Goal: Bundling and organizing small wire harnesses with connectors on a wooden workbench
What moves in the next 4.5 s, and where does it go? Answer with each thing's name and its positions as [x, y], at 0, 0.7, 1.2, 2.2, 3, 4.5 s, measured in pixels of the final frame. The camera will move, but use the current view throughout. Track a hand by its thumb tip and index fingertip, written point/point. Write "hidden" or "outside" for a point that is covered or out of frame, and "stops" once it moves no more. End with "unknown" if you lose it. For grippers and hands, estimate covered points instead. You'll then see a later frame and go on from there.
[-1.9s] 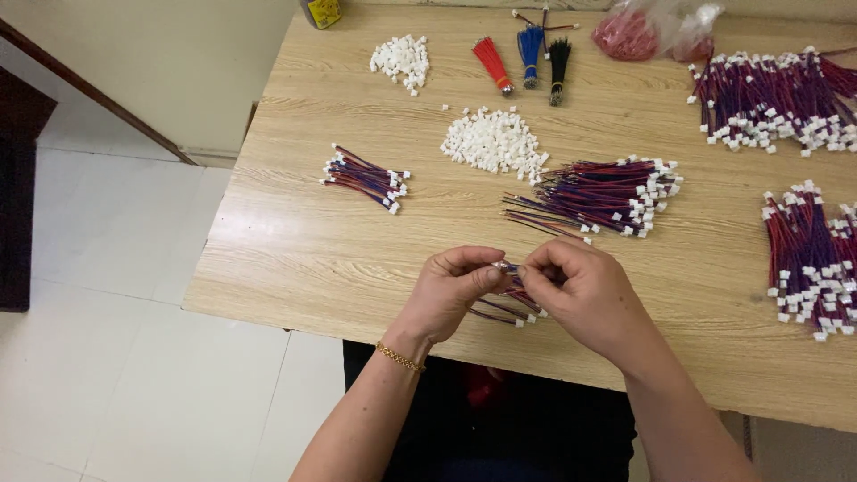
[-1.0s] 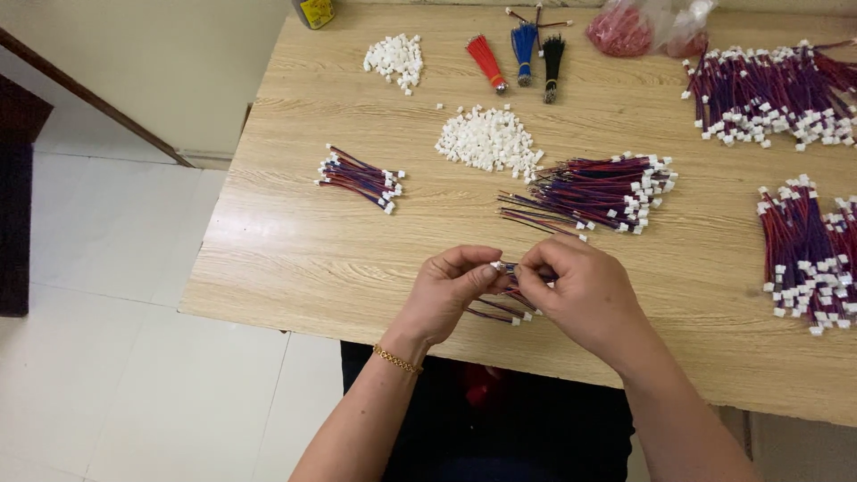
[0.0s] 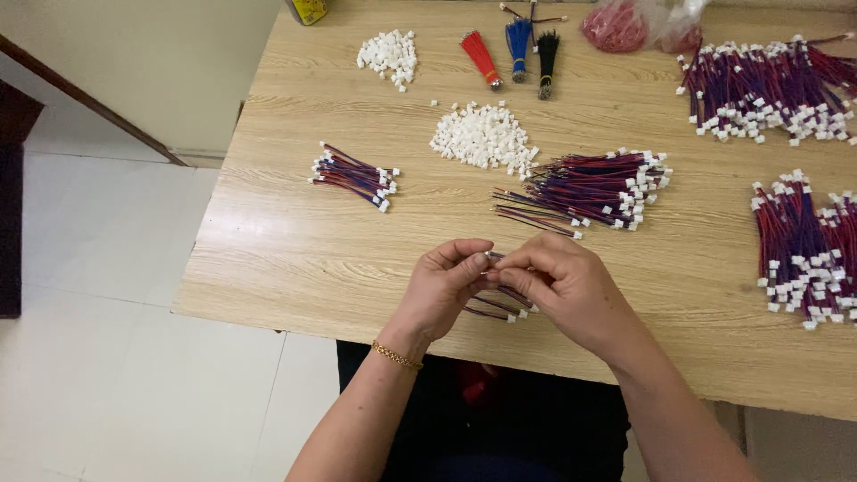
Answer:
red and blue wire harness: [537, 222] [537, 222] [537, 222] [544, 254] [515, 263] [512, 251]
left hand: [482, 259]/[487, 248] [487, 262]/[492, 251] [481, 269]/[484, 258] [543, 260]/[544, 233] [486, 266]/[487, 280] [486, 249]/[492, 256]
right hand: [501, 269]/[498, 267] [510, 262]/[517, 268] [496, 266]/[504, 266] [558, 262]/[559, 248] [547, 263]/[550, 240] [516, 255]/[513, 243]

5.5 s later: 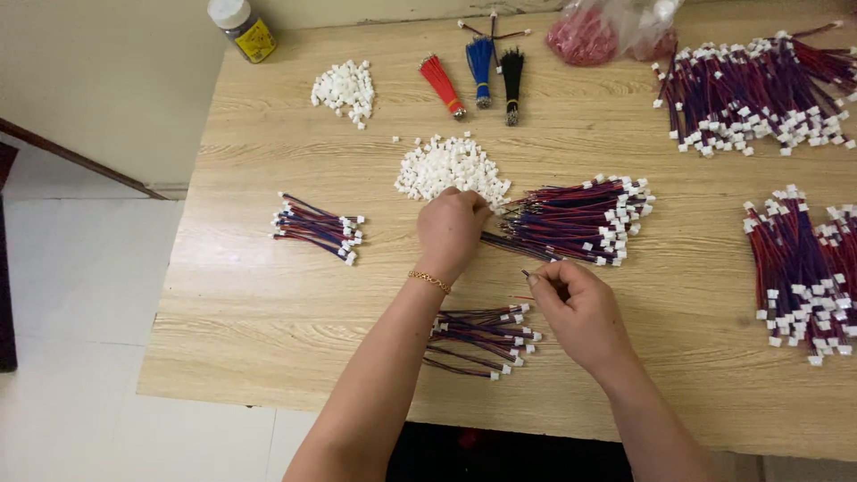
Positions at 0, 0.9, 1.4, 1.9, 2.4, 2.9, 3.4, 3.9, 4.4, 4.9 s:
red and blue wire harness: [546, 283] [554, 294] [550, 304] [548, 306] [533, 308] [493, 347] [487, 349] [495, 341] [493, 337] [477, 333]
left hand: [486, 213]/[482, 208] [484, 211]/[484, 206] [469, 218]/[465, 207] [475, 215]/[469, 205] [474, 273]/[482, 263] [451, 321]/[461, 312] [448, 326]/[460, 315] [458, 327]/[465, 314] [467, 328]/[473, 321] [450, 314]/[461, 307]
right hand: [534, 282]/[535, 288] [540, 296]/[537, 299] [537, 310]/[534, 310] [535, 312]/[531, 317] [523, 307]/[520, 308] [482, 347]/[485, 346] [477, 352]/[481, 354] [484, 348]/[489, 351] [476, 344]/[483, 347] [469, 354]/[468, 346]

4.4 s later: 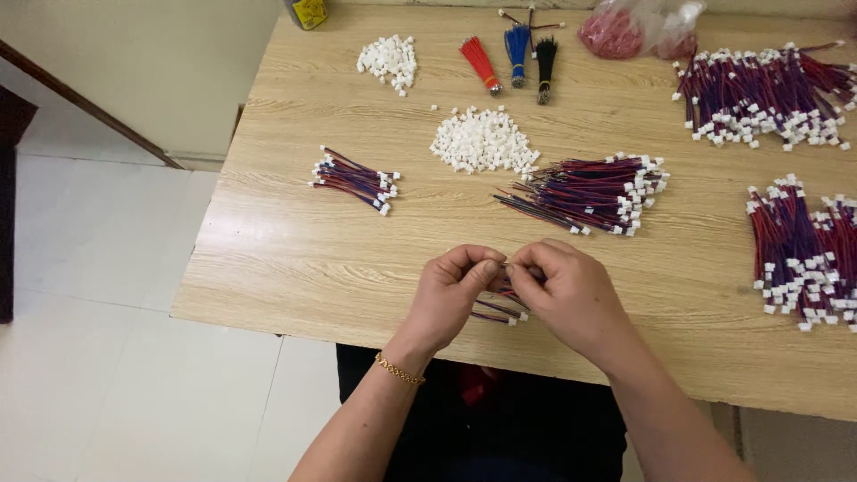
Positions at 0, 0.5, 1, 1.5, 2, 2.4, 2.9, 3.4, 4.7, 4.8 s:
red and blue wire harness: [522, 269] [509, 263] [509, 260] [510, 262] [511, 264] [512, 263] [502, 265] [508, 263] hidden hidden
red and blue wire harness: hidden hidden hidden hidden hidden hidden hidden [544, 215] [530, 259] [533, 261]
small white plastic connector: [502, 265] [490, 256] [488, 255] [493, 258] [493, 260] [496, 260] hidden hidden hidden hidden
left hand: [497, 264]/[503, 259] [483, 250]/[491, 247] [481, 250]/[490, 247] [487, 252]/[495, 249] [488, 254]/[497, 251] [487, 255]/[494, 252] [472, 262]/[475, 257] [465, 258]/[469, 250] [473, 265]/[476, 265] [482, 266]/[484, 266]
right hand: [510, 268]/[515, 273] [505, 272]/[503, 268] [509, 265]/[514, 270] [510, 265]/[517, 270] [512, 266]/[520, 272] [511, 264]/[518, 270] [529, 254]/[530, 248] [581, 238]/[584, 231] [578, 265]/[575, 245] [567, 264]/[560, 242]

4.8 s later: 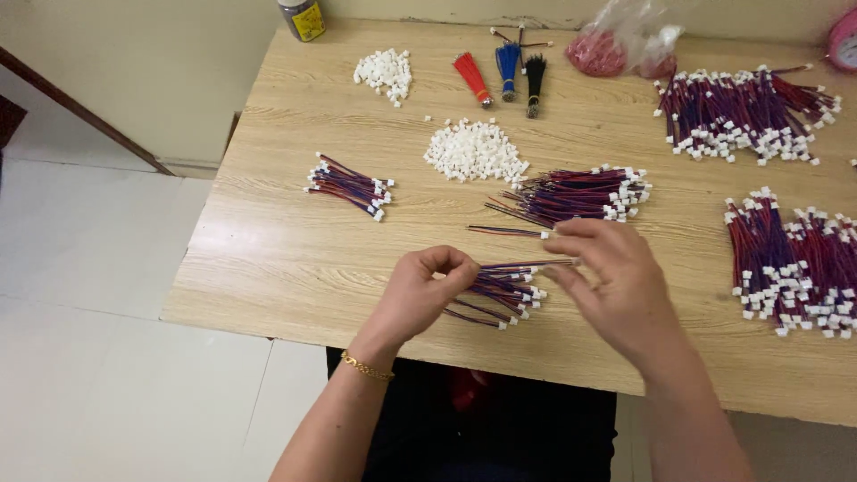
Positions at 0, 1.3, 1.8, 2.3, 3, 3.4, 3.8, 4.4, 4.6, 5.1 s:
red and blue wire harness: [522, 264] [499, 263] [524, 244] [531, 244] [513, 271] stops
left hand: [472, 268]/[475, 269] [483, 257]/[484, 262] [466, 190]/[460, 179] [463, 185]/[458, 179] [476, 261]/[482, 250] [477, 267]/[484, 256] [480, 266]/[488, 256] [486, 268]/[491, 261] [486, 267]/[491, 259] [494, 269]/[498, 262]
right hand: [554, 266]/[548, 245] [504, 260]/[501, 258] [515, 245]/[515, 244] [522, 248]/[522, 248] [503, 273]/[507, 273] [507, 277]/[511, 279] [507, 275]/[512, 275] [512, 275]/[518, 279] [513, 272]/[514, 276] [507, 273]/[510, 278]

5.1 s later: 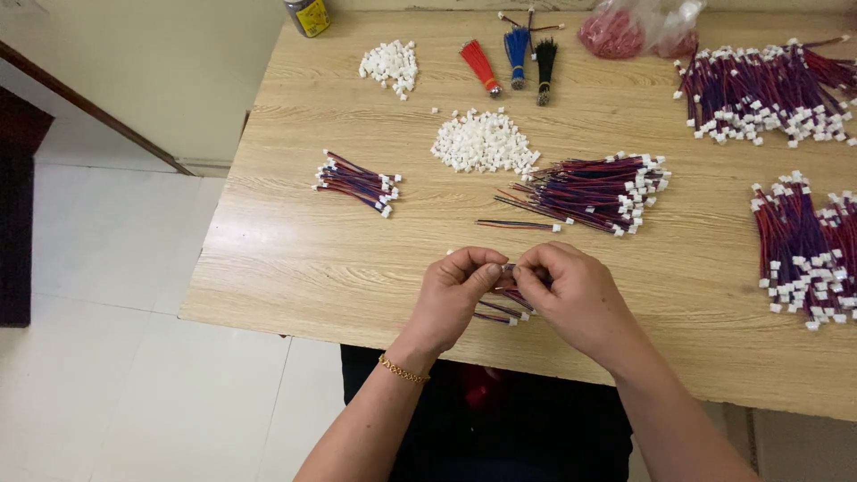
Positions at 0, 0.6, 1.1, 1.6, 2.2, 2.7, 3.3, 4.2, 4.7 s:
red and blue wire harness: [525, 272] [518, 269] [506, 265] [509, 268] [509, 268] [508, 269] [507, 265] hidden hidden
red and blue wire harness: [520, 224] [520, 224] [520, 224] [520, 224] [520, 224] [520, 224] [520, 224] [525, 273] [523, 266]
small white plastic connector: [505, 268] [499, 265] [484, 259] [491, 261] [490, 263] [491, 263] hidden hidden hidden
left hand: [503, 268]/[507, 259] [494, 267]/[498, 259] [479, 259]/[485, 252] [486, 260]/[491, 252] [484, 261]/[489, 254] [484, 263]/[490, 256] [469, 267]/[473, 260] [521, 277]/[524, 266] [480, 270]/[484, 274]
right hand: [516, 272]/[519, 277] [511, 271]/[508, 270] [499, 274]/[496, 267] [507, 268]/[511, 274] [508, 267]/[514, 275] [505, 263]/[510, 270] [555, 237]/[562, 221] [531, 271]/[528, 266] [570, 266]/[563, 262]

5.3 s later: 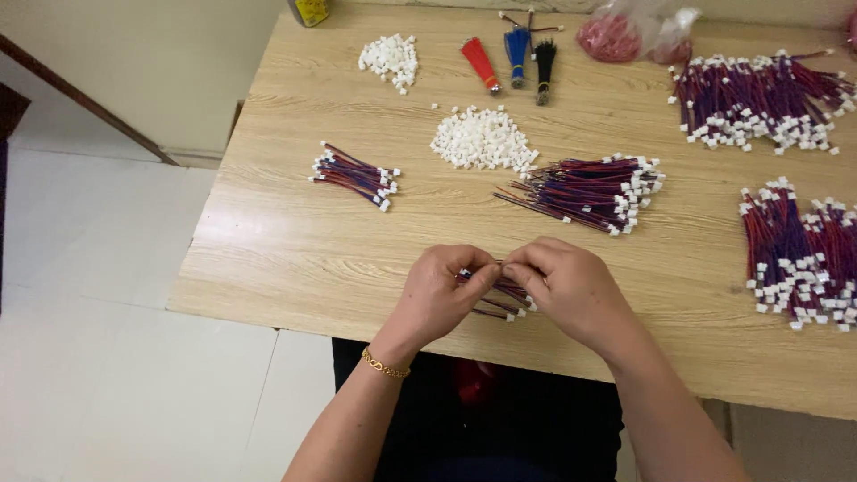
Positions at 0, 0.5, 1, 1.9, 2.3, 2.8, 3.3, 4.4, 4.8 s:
red and blue wire harness: [501, 264] [504, 262] [503, 259] [542, 242] [539, 244] [541, 246] [525, 269] [514, 273] [512, 281]
small white plastic connector: hidden hidden hidden hidden hidden hidden [470, 252] [470, 267] [470, 273]
left hand: [497, 267]/[497, 271] [491, 263]/[493, 262] [489, 253]/[491, 260] [473, 164]/[467, 166] [480, 166]/[478, 163] [475, 170]/[474, 172] [468, 251]/[479, 240] [480, 277]/[492, 267] [460, 265]/[474, 261]
right hand: [512, 264]/[505, 264] [519, 266]/[515, 268] [511, 255]/[506, 252] [535, 240]/[533, 246] [531, 244]/[530, 250] [533, 245]/[531, 251] [516, 268]/[517, 269] [505, 277]/[505, 279] [505, 284]/[507, 285]

